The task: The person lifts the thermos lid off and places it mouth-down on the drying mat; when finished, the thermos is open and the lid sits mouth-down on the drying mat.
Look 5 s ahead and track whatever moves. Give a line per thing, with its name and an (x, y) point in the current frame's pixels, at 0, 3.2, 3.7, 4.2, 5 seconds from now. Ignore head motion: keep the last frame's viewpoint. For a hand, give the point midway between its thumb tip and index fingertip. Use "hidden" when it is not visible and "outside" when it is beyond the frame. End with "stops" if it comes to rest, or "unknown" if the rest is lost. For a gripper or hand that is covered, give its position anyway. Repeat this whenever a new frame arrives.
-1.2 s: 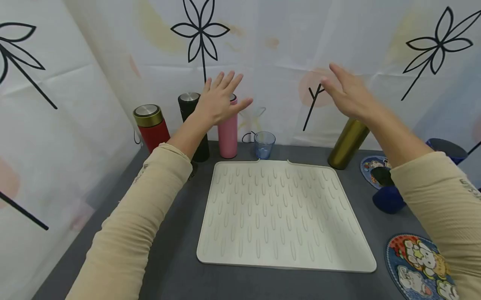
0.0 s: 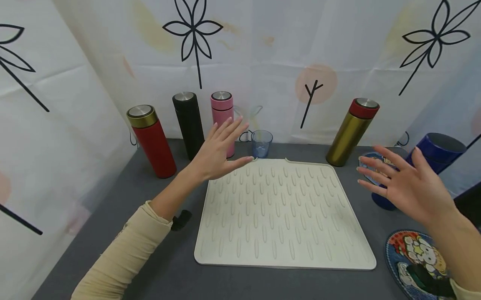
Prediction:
black thermos body: (470, 205) (470, 205) hidden hidden (324, 180)
left hand: (248, 142) (248, 156) unknown

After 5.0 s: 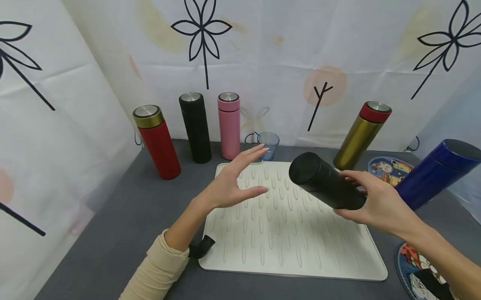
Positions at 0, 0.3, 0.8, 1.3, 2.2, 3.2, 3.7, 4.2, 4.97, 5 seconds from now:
black thermos body: (334, 187) (310, 190) (299, 195) (300, 196) (303, 197) (299, 194) (300, 201) (300, 198) (305, 209) (306, 211)
black thermos lid: (305, 170) (279, 181) (267, 189) (267, 190) (272, 193) (267, 185) (267, 193) (269, 187) (268, 190) (268, 192)
left hand: (266, 171) (275, 183) (274, 195) (276, 196) (283, 196) (276, 185) (274, 197) (276, 189) (269, 192) (269, 193)
right hand: (340, 196) (319, 198) (309, 201) (308, 201) (310, 201) (308, 199) (308, 205) (308, 205) (307, 213) (307, 214)

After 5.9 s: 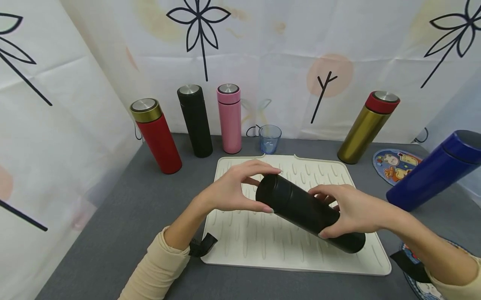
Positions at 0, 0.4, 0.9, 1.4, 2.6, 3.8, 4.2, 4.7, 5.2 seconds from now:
black thermos body: (317, 217) (314, 212) (315, 214) (314, 214) (309, 207) (310, 191) (322, 188) (335, 188) (350, 188)
black thermos lid: (270, 190) (269, 187) (269, 191) (268, 188) (267, 180) (260, 162) (256, 161) (248, 164) (241, 164)
left hand: (274, 192) (273, 188) (271, 195) (271, 190) (268, 181) (259, 160) (256, 158) (249, 162) (243, 163)
right hand: (312, 215) (309, 211) (309, 215) (308, 213) (305, 207) (310, 194) (323, 192) (336, 190) (350, 191)

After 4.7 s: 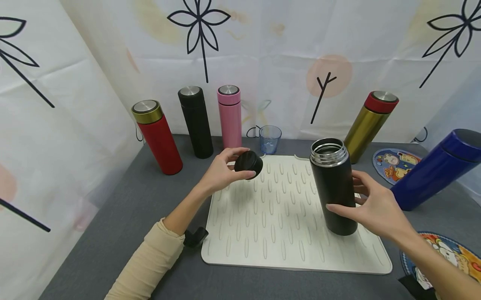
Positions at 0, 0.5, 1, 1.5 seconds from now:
black thermos body: (335, 187) (350, 188) (367, 188) (380, 189)
black thermos lid: (249, 164) (242, 165) (240, 166) (240, 169)
right hand: (336, 190) (350, 190) (371, 189) (380, 192)

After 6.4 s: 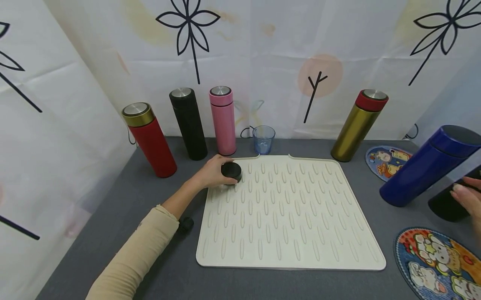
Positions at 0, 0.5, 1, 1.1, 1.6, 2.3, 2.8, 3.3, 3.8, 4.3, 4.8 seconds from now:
blue thermos: (429, 166) (429, 166) (428, 165) (428, 165) (422, 162) (367, 172) (332, 183) (309, 199) (302, 201) stops
left hand: (234, 171) (233, 171) (231, 171) (230, 171) (230, 169) (251, 175) (269, 183) (287, 194) (285, 200) (285, 199) (285, 195)

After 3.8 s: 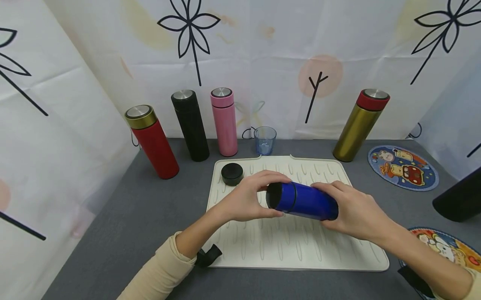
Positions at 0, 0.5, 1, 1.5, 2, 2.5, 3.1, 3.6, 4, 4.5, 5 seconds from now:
blue thermos: (303, 201) (302, 200) (302, 199) (301, 196) (303, 197) (302, 205) (302, 204) (302, 203) (308, 209) (313, 215) (309, 204)
left hand: (286, 200) (286, 199) (286, 195) (283, 187) (279, 190) (279, 200) (280, 197) (279, 191) (279, 197) (282, 204) (284, 192)
right hand: (316, 206) (316, 206) (316, 205) (316, 203) (318, 206) (315, 212) (315, 212) (315, 212) (318, 215) (319, 219) (320, 213)

